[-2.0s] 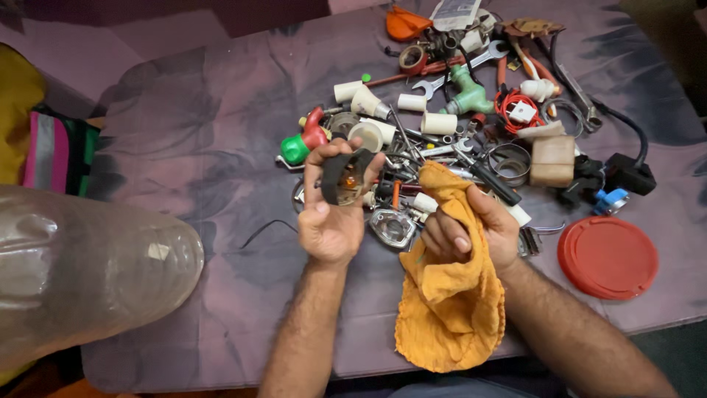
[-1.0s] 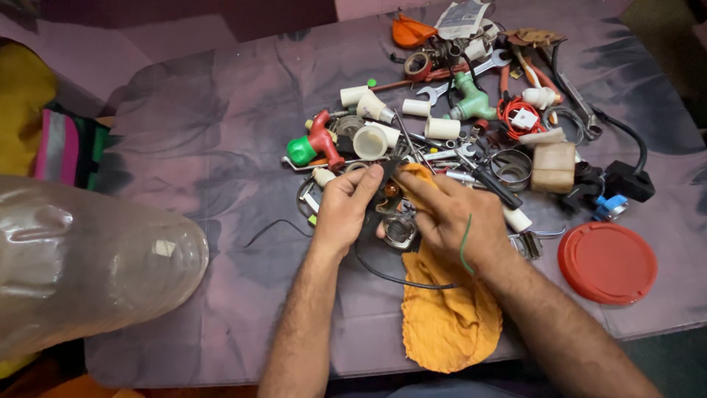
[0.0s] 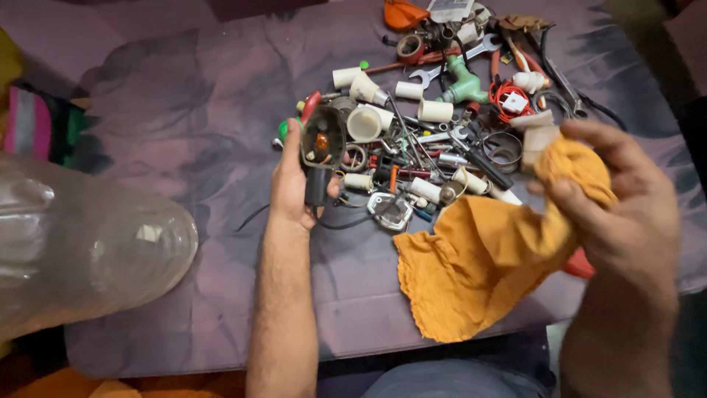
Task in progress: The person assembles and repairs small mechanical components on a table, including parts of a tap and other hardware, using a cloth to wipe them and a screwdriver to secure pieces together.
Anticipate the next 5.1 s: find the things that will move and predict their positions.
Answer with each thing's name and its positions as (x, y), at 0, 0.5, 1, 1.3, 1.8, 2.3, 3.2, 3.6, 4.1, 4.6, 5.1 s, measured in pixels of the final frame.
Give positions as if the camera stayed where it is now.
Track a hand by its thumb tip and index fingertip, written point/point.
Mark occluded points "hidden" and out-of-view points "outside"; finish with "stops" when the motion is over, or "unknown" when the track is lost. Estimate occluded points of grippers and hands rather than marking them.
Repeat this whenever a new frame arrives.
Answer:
black indicator lamp housing: (321, 146) (308, 142) (305, 142) (316, 146) (330, 148) (306, 144) (285, 155) (297, 164) (320, 156) (317, 152) (335, 155)
orange cloth: (492, 249) (468, 262) (546, 273) (541, 272) (549, 258) stops
clear lamp lens: (390, 210) (390, 210) (390, 210) (390, 210) (390, 210) (390, 210) (390, 210) (390, 210) (390, 210) (384, 216) (417, 169)
left hand: (286, 122)/(315, 100) (267, 125)/(321, 127) (261, 126)/(317, 123) (277, 130)/(328, 123) (291, 133)/(313, 100) (263, 140)/(305, 113) (245, 154)/(281, 121) (261, 173)/(285, 121) (293, 161)/(309, 123) (291, 157)/(304, 127) (305, 158)/(320, 125)
right hand: (564, 179)/(566, 152) (443, 296)/(444, 268) (524, 298)/(524, 286) (513, 284)/(509, 272) (534, 260)/(527, 245) (544, 274)/(564, 247) (480, 260)/(488, 243) (399, 203)/(403, 191) (368, 219)/(372, 187) (374, 244)/(373, 198) (428, 177)/(395, 160)

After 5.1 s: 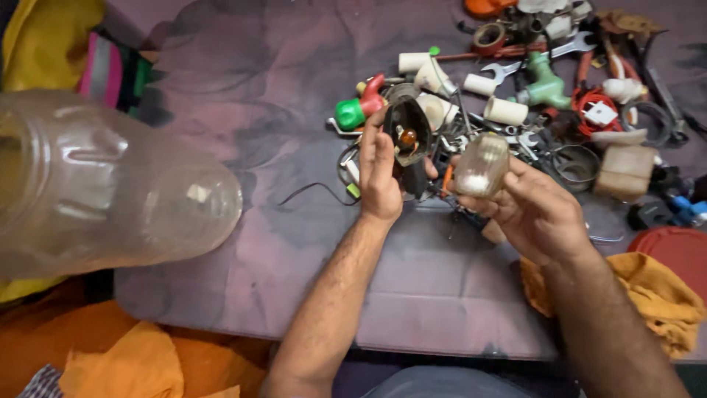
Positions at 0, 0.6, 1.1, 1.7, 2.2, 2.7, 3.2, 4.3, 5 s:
black indicator lamp housing: (408, 138) (456, 154) (455, 155) (456, 163) (465, 177) (471, 179) (472, 175) (479, 169) (458, 160)
clear lamp lens: (482, 167) (535, 163) (548, 166) (515, 183) (516, 195) (502, 189) (503, 184) (504, 178) (527, 160)
left hand: (379, 136)/(396, 105) (455, 178)/(444, 123) (451, 176)/(441, 123) (456, 198)/(439, 134) (474, 226)/(452, 148) (480, 223)/(463, 148) (485, 213)/(464, 146) (488, 211)/(472, 140) (466, 191)/(450, 131)
right hand: (505, 177)/(469, 153) (572, 153)/(521, 134) (604, 159)/(547, 118) (515, 212)/(528, 141) (498, 231)/(527, 161) (486, 227)/(510, 146) (488, 200)/(514, 141) (491, 197)/(517, 146) (541, 167)/(554, 128)

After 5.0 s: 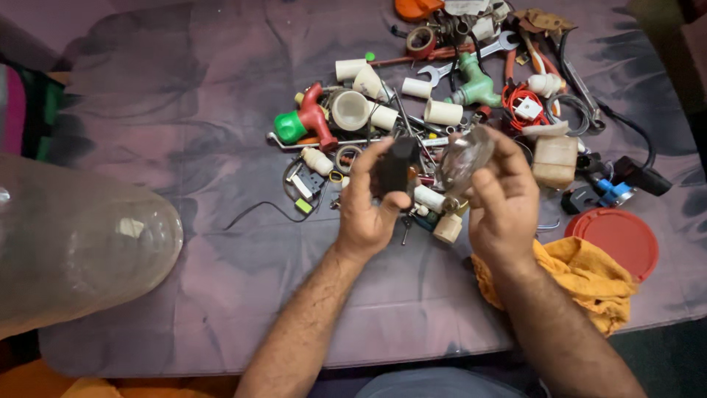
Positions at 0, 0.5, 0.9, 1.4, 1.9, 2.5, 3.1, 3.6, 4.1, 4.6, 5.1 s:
black indicator lamp housing: (397, 171) (385, 162) (384, 162) (386, 161) (388, 161) (375, 156) (374, 152) (376, 153) (377, 155) (373, 156) (340, 146)
clear lamp lens: (464, 161) (535, 186) (468, 246) (524, 195) (466, 227) (461, 154) (468, 240) (431, 274) (427, 260) (415, 279) (377, 307)
cream bulb holder: (447, 228) (447, 228) (445, 226) (485, 187) (470, 151) stops
white cylindrical capacitor with wires: (430, 199) (430, 199) (430, 199) (430, 199) (430, 199) (424, 183) stops
left hand: (407, 203)/(386, 141) (385, 189)/(368, 136) (383, 187)/(365, 135) (387, 185)/(370, 138) (388, 185)/(371, 139) (371, 178)/(356, 132) (370, 175)/(354, 130) (371, 175)/(354, 131) (373, 177)/(356, 131) (370, 176)/(352, 133) (315, 158)/(321, 120)
right hand: (474, 173)/(482, 133) (567, 169)/(536, 155) (437, 253)/(462, 230) (493, 198)/(503, 192) (455, 232)/(451, 201) (440, 161)/(450, 144) (450, 241)/(454, 216) (412, 286)/(407, 246) (405, 269)/(411, 220) (397, 286)/(394, 240) (379, 320)/(349, 259)

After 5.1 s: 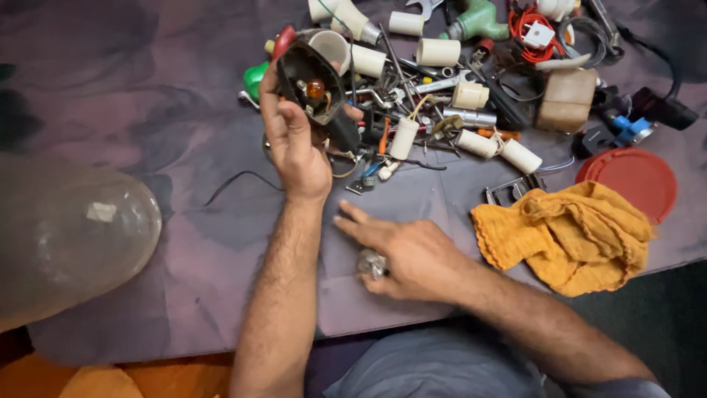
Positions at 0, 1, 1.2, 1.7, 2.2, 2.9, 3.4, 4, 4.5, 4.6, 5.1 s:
black indicator lamp housing: (314, 90) (364, 107) (372, 113) (380, 124) (386, 129) (408, 128) (406, 118) (410, 123) (424, 102) (433, 94) (388, 118)
clear lamp lens: (373, 264) (458, 92) (456, 105) (449, 126) (444, 136) (439, 126) (434, 120) (439, 127) hidden hidden hidden
left hand: (283, 107)/(287, 59) (349, 138)/(336, 75) (370, 154)/(346, 84) (396, 177)/(360, 94) (411, 183)/(372, 104) (426, 179)/(399, 102) (426, 163)/(397, 87) (438, 149)/(418, 89) (430, 137)/(381, 92) (424, 137)/(358, 96) (363, 131)/(353, 79)
right hand: (377, 277)/(340, 217) (503, 89)/(462, 30) (493, 116)/(467, 56) (461, 158)/(468, 88) (444, 176)/(464, 105) (420, 169)/(435, 77) (434, 138)/(429, 78) (431, 154)/(422, 92) (427, 139)/(446, 79) (438, 136)/(464, 71) (392, 163)/(427, 110)

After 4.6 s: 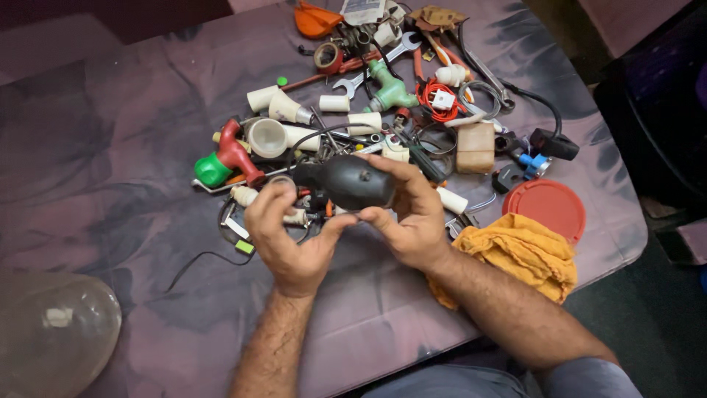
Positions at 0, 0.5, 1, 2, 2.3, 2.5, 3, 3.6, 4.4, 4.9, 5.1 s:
black indicator lamp housing: (352, 182) (319, 206) (289, 207) (300, 216) (293, 213) (301, 215) (294, 201) (283, 204) (277, 207) stops
black-handled screwdriver: (421, 156) (421, 156) (421, 156) (421, 156) (421, 156) (421, 156) (418, 153) (416, 150) (356, 209) stops
left hand: (352, 218)/(289, 194) (297, 223)/(288, 176) (284, 211)/(260, 172) (321, 218)/(296, 191) (313, 212)/(290, 187) (322, 217)/(294, 189) (308, 201)/(293, 179) (267, 194)/(277, 173) stops
right hand: (364, 216)/(373, 161) (331, 243)/(347, 198) (341, 231)/(338, 204) (334, 223)/(333, 232) (330, 237)/(326, 226) (334, 235)/(336, 230) (391, 173)/(398, 158) (421, 169)/(428, 142) (392, 201)/(395, 192) (388, 205)/(389, 194) (387, 204)/(388, 196)

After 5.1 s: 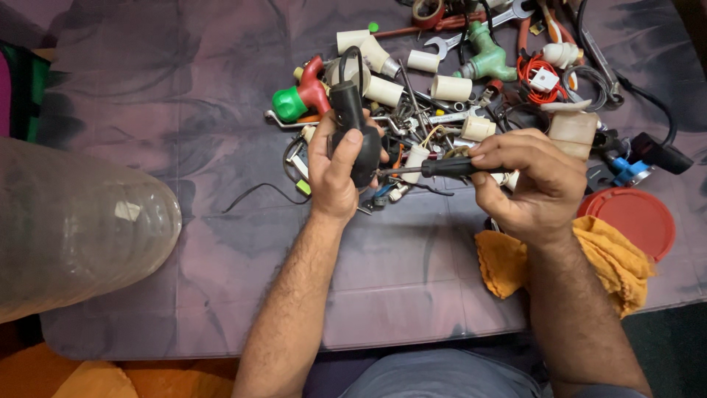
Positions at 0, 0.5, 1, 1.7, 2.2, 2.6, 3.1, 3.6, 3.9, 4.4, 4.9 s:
black-handled screwdriver: (436, 168) (435, 170) (435, 170) (429, 180) (430, 180) (432, 187) (428, 188) (419, 190) (414, 197) (419, 196) (423, 192)
left hand: (354, 132)/(362, 111) (356, 136)/(362, 114) (358, 136)/(362, 115) (364, 141)/(354, 116) (374, 147)/(365, 128) (376, 147)/(366, 123) (378, 147)/(368, 124) (369, 144)/(359, 123) (368, 143)/(358, 123) (375, 145)/(364, 125) (376, 146)/(367, 125)
right hand: (477, 168)/(483, 159) (477, 170)/(483, 158) (475, 171)/(483, 160) (430, 195)/(433, 171) (425, 190)/(429, 170) (418, 198)/(431, 174) (413, 199)/(428, 176) (402, 200)/(413, 180) (399, 205)/(412, 183) (401, 206)/(413, 185) (406, 203)/(423, 183)

